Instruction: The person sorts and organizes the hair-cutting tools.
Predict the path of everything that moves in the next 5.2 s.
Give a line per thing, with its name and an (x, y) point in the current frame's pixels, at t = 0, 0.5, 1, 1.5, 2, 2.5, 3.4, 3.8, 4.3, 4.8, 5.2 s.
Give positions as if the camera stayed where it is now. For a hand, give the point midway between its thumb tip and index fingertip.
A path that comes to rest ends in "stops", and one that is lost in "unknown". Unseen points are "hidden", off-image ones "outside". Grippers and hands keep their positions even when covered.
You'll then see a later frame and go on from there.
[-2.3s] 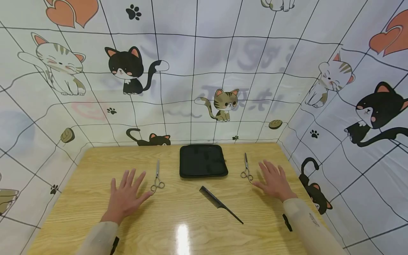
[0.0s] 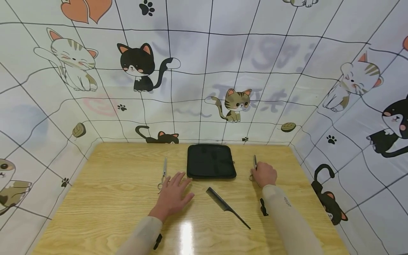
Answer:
silver thinning scissors: (255, 167) (255, 168) (254, 172) (253, 176) (253, 177) (251, 177) (248, 174) (246, 171) (243, 168) (234, 165) (225, 167)
right hand: (257, 171) (258, 174) (258, 179) (258, 182) (257, 182) (255, 181) (252, 178) (249, 174) (246, 172) (235, 168) (227, 170)

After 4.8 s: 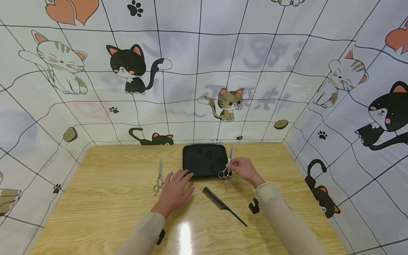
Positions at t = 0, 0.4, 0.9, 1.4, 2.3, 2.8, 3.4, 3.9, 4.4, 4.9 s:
silver thinning scissors: (228, 164) (220, 166) (213, 167) (211, 167) (207, 169) (199, 168) (189, 166) (182, 166) (179, 166) (177, 167)
left hand: (196, 181) (203, 178) (211, 178) (209, 179) (206, 182) (198, 179) (188, 178) (181, 178) (178, 179) (176, 179)
right hand: (230, 167) (222, 169) (215, 170) (212, 171) (211, 173) (225, 168) stops

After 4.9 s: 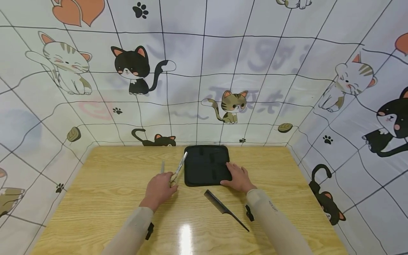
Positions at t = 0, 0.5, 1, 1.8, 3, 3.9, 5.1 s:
black zippered tool case: (208, 166) (207, 170) (207, 173) (206, 175) (204, 182) (203, 185) hidden
black tail comb: (226, 210) (226, 210) (228, 214) (228, 215) (228, 219) stops
left hand: (178, 181) (176, 181) (174, 180) (173, 179) (173, 177) (174, 175) (176, 172)
right hand: (227, 172) (226, 176) (226, 179) (226, 182) (224, 185) (225, 191) unknown

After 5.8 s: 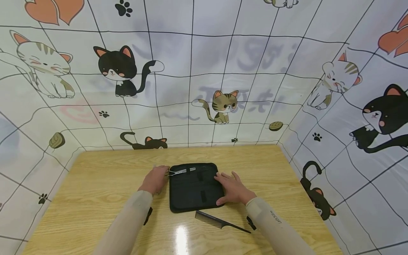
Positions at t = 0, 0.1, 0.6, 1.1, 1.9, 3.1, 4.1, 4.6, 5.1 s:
silver thinning scissors: (178, 172) (179, 172) (182, 171) (183, 171) (186, 171) (189, 170) stops
left hand: (170, 173) (171, 173) (174, 175) (175, 173) (176, 171) (181, 172) (183, 172) stops

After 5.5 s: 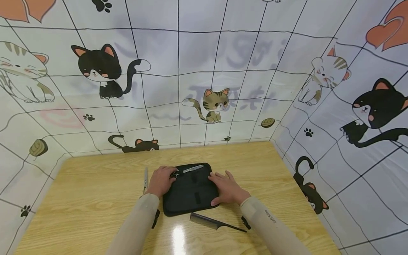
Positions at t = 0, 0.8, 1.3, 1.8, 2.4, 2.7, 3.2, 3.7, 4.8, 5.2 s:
silver cutting scissors: (145, 183) (145, 183) (145, 183) (145, 183) (145, 183) (145, 183) (145, 183) (138, 197) stops
left hand: (179, 174) (180, 174) (180, 174) (180, 173) (175, 171) (169, 170) (153, 173) (146, 179) (146, 191) (149, 191)

